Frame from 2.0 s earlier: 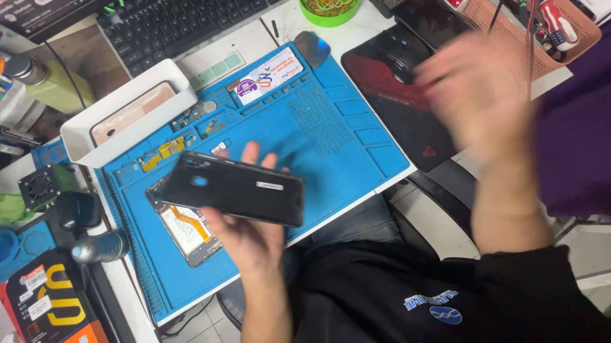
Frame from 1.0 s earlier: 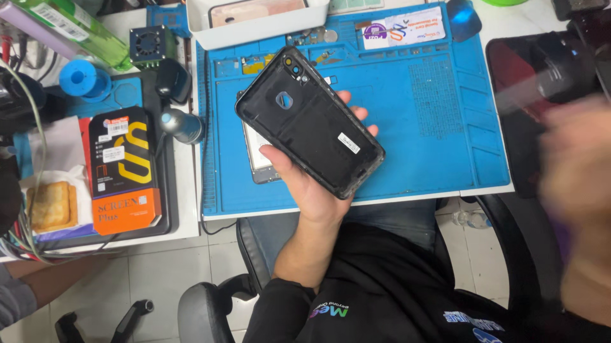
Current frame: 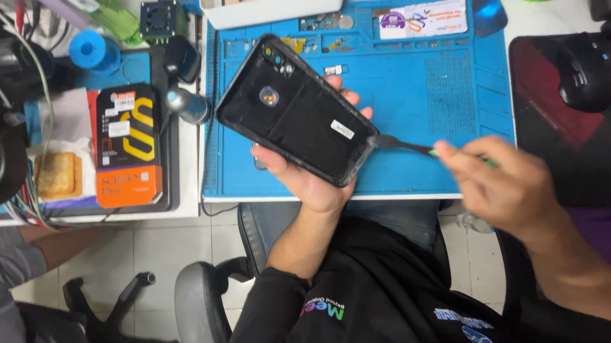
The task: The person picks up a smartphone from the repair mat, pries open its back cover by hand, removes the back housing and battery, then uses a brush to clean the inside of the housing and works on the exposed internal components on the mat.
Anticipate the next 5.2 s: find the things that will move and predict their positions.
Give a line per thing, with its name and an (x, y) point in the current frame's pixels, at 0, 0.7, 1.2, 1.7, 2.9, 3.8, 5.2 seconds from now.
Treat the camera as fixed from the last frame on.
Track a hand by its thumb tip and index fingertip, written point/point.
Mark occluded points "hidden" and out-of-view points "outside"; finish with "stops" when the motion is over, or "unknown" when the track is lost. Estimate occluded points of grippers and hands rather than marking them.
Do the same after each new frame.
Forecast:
black phone back housing: (297, 111) (314, 121) (366, 158) (372, 165) (414, 197) (382, 136) (378, 123)
black and green toothbrush: (430, 152) (416, 178) (443, 166) (453, 174) (472, 102) (475, 50) (402, 208)
left hand: (250, 154)/(309, 83) (267, 157)/(315, 95) (320, 155)/(385, 134) (329, 149)/(395, 143) (390, 155)/(445, 181) (340, 105)/(405, 106) (330, 113)/(399, 100)
right hand: (448, 162)/(434, 149) (429, 183)/(430, 186) (467, 167)/(450, 160) (479, 175)/(458, 163) (502, 82)/(466, 88) (501, 97)/(470, 91) (387, 166)/(384, 153)

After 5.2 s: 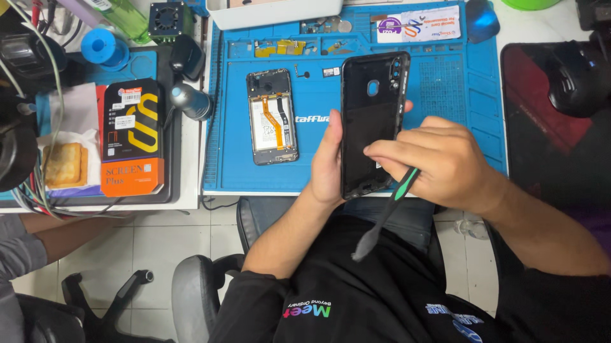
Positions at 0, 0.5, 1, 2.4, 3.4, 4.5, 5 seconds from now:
black phone back housing: (372, 122) (351, 109) (330, 95) (363, 129) (368, 142) (388, 168) (395, 171)
black and green toothbrush: (393, 204) (556, 117) (381, 170) (440, 104) (469, 128) (458, 69) (406, 91)
left hand: (327, 112)/(392, 101) (302, 95)/(371, 81) (290, 96)/(344, 64) (321, 118)/(383, 110) (329, 115)/(389, 118) (360, 126)/(413, 140) (367, 128)/(416, 153)
right hand: (380, 164)/(377, 150) (501, 129)/(499, 112) (397, 170)/(372, 155) (477, 120)/(447, 111) (480, 157)/(457, 150) (514, 54)/(474, 62) (439, 106)/(390, 109)

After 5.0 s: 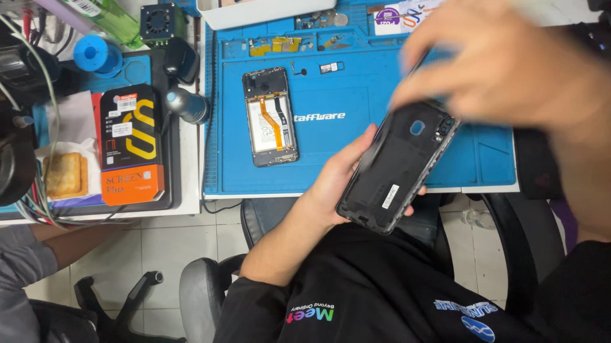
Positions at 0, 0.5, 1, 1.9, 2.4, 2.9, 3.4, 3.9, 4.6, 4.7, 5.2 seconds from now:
black phone back housing: (398, 167) (389, 157) (354, 138) (359, 128) (312, 92) (278, 113) (289, 103) (359, 130) (342, 103) (332, 99) (340, 113)
black and green toothbrush: (406, 86) (436, 70) (461, 56) (420, 129) (434, 119) (400, 145) (406, 156) (428, 78) (432, 149) (400, 166) (360, 159)
left hand: (368, 124)/(419, 148) (353, 126)/(411, 142) (308, 121)/(377, 119) (312, 108)/(377, 103) (260, 96)/(322, 74) (240, 158)/(261, 90) (249, 137)/(277, 77) (315, 140)/(355, 102) (293, 98)/(364, 84) (281, 100)/(350, 79) (301, 145)/(340, 85)
right hand: (441, 100)/(390, 105) (514, 39)/(485, 38) (522, 59)/(474, 55) (446, 125)/(425, 137) (479, 121)/(440, 123) (440, 154)/(404, 144) (433, 161)/(412, 151) (455, 94)/(428, 80) (459, 156)/(433, 147) (439, 176)/(410, 166) (388, 181)/(363, 155)

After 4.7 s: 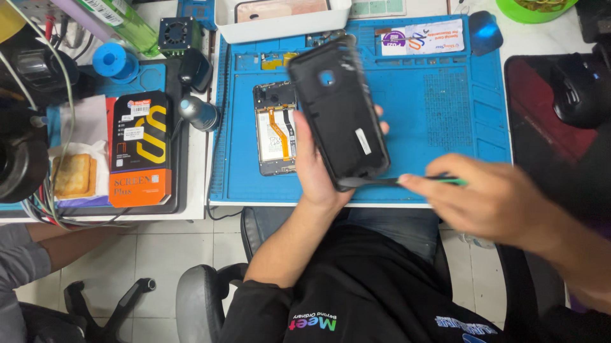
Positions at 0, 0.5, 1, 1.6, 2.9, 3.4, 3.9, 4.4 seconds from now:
black phone back housing: (339, 114) (346, 128) (328, 113) (360, 152) (347, 152) (350, 148) (338, 143) (336, 132)
black and green toothbrush: (403, 181) (365, 172) (426, 134) (429, 109) (399, 86) (386, 91) (415, 54) (393, 143)
left hand: (291, 113)/(357, 96) (308, 156)/(347, 101) (282, 115)/(337, 87) (315, 126)/(376, 128) (308, 128)/(362, 119) (312, 126)/(365, 120) (298, 124)/(350, 114) (294, 118)/(348, 105)
right hand: (440, 191)/(412, 180) (392, 195)/(368, 168) (452, 154)/(427, 133) (466, 110)/(436, 98) (431, 90)/(406, 80) (426, 87)/(402, 87) (442, 55)/(429, 48) (417, 136)/(395, 126)

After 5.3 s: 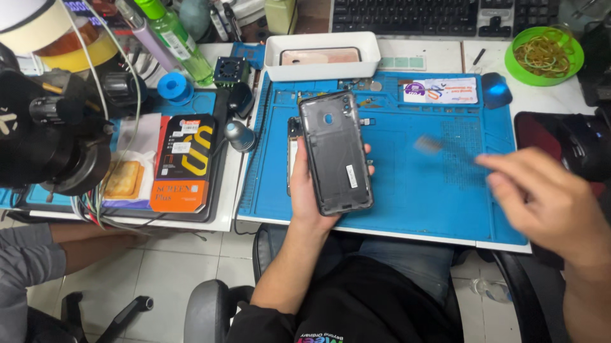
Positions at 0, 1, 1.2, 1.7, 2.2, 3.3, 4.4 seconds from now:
black phone back housing: (336, 152) (364, 176) (367, 170) (415, 150) (403, 165) (384, 156) (380, 159)
black and green toothbrush: (477, 159) (507, 142) stops
left hand: (297, 138)/(347, 122) (337, 167)/(345, 155) (336, 171)/(335, 154) (233, 131)/(238, 132) (309, 124)/(319, 111) (371, 156)/(372, 147) (338, 137)/(347, 124)
right hand: (491, 182)/(482, 165) (393, 212)/(388, 180) (403, 204)/(395, 175) (438, 127)/(423, 122) (413, 148)/(414, 141) (397, 129)/(393, 125) (370, 153)/(368, 143)

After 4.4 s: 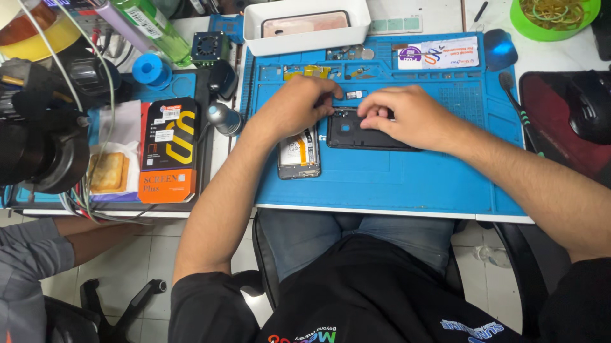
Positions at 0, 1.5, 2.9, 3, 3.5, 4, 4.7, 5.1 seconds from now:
small fingerprint sensor with flex cable: hidden (355, 105) (354, 113) (352, 113) (349, 119) (350, 119) (345, 130) (345, 130)
left hand: (330, 111)/(339, 96) (354, 110)/(365, 86) (352, 108)/(361, 80) (353, 108)/(362, 81) (350, 115)/(359, 90) (351, 117)/(361, 92) (341, 125)/(353, 102) (345, 121)/(356, 106)
right hand: (364, 126)/(362, 116) (369, 101)/(367, 90) (367, 108)/(363, 96) (366, 109)/(362, 98) (364, 116)/(358, 103) (363, 119)/(358, 105) (374, 148)/(367, 118) (370, 162)/(356, 128)

